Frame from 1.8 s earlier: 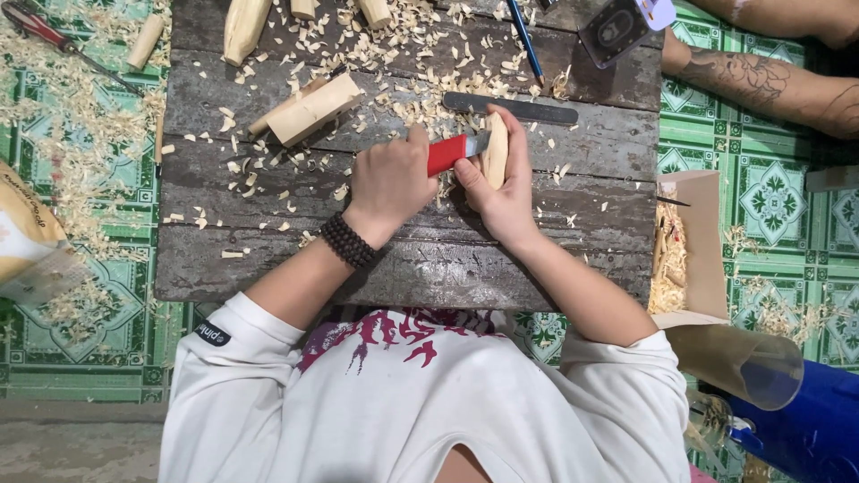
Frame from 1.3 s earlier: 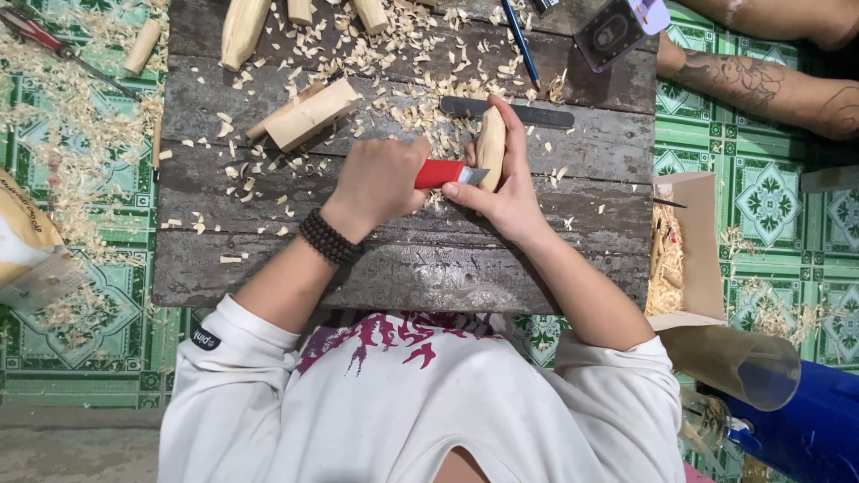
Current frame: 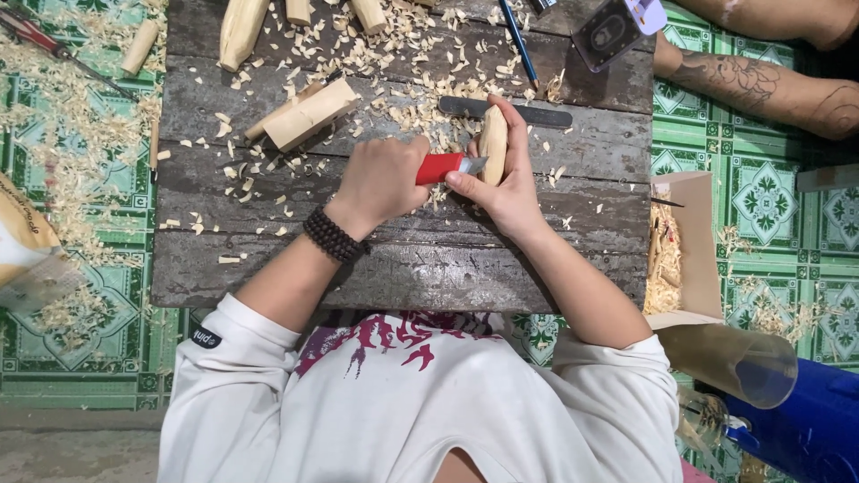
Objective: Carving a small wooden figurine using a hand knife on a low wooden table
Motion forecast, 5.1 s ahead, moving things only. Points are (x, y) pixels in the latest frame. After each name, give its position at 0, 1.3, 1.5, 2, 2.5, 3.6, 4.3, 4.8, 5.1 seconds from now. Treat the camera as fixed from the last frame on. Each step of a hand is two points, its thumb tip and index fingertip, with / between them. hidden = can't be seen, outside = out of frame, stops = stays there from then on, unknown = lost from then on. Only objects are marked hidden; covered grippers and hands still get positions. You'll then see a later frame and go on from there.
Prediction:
right hand: (442, 174)/(498, 86) (441, 171)/(482, 96) (442, 169)/(480, 98) (443, 167)/(495, 86) (438, 187)/(510, 97) (443, 189)/(502, 107) (441, 183)/(504, 95) (464, 166)/(499, 101) (468, 162)/(502, 104)

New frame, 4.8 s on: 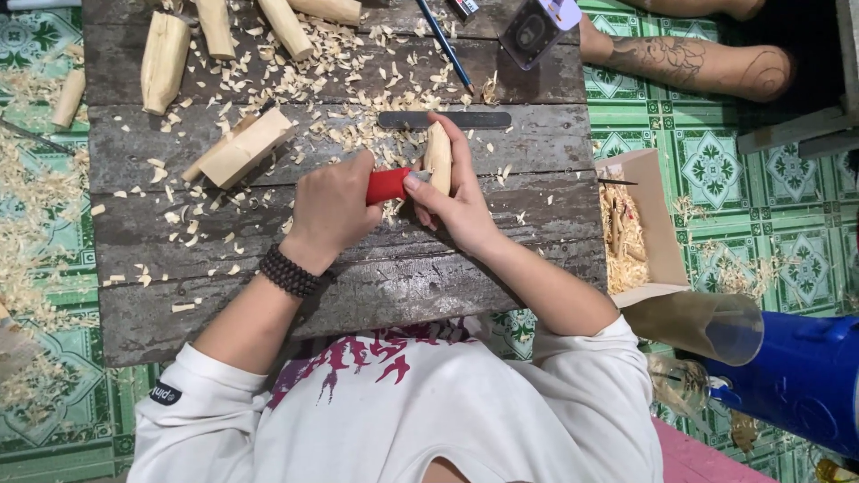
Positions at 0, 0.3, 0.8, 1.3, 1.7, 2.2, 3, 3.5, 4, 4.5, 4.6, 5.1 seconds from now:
red utility knife: (388, 184) (388, 182) (389, 187) (394, 189) (393, 185) (359, 158) (387, 169) (395, 183) (398, 170) (395, 185) (397, 182) (403, 177)
small tapered wooden figurine blank: (438, 158) (438, 158) (441, 164) (420, 166) (414, 179) (411, 179) (426, 165) stops
left hand: (368, 198)/(364, 180) (372, 196)/(363, 179) (372, 204)/(367, 184) (404, 205)/(396, 171) (402, 196)/(403, 176) (395, 179)/(394, 184) (369, 173)/(364, 141) (363, 176)/(359, 172) (371, 182)/(367, 170) (367, 189)/(365, 176) (368, 191)/(365, 176) (375, 189)/(368, 172)
right hand: (408, 179)/(434, 112) (413, 175)/(438, 114) (454, 150)/(446, 114) (424, 155)/(424, 123) (417, 168)/(412, 132) (417, 164)/(396, 123) (416, 190)/(414, 111) (389, 204)/(415, 116) (398, 178)/(424, 120) (383, 204)/(426, 108) (385, 199)/(426, 108) (389, 190)/(438, 108)

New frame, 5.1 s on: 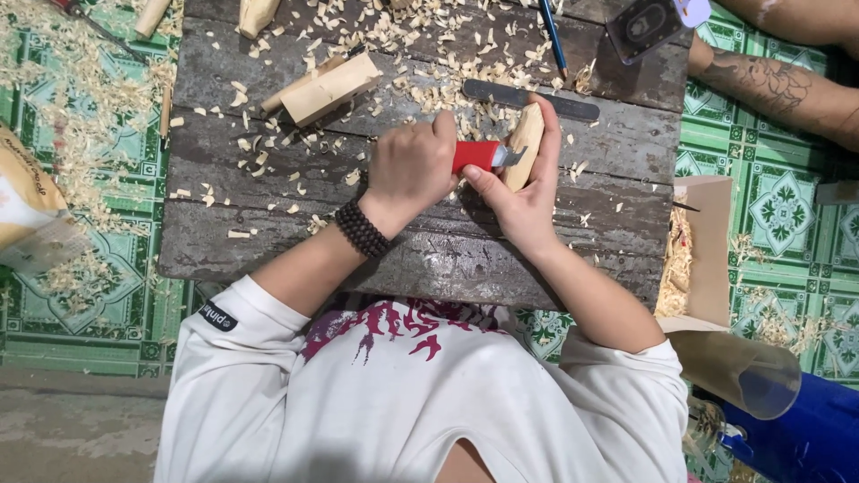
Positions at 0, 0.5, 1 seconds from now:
left hand: (441, 160)/(440, 141) (439, 141)/(439, 134) (445, 149)/(439, 142)
right hand: (469, 165)/(545, 88) (472, 166)/(526, 96) (462, 182)/(523, 96)

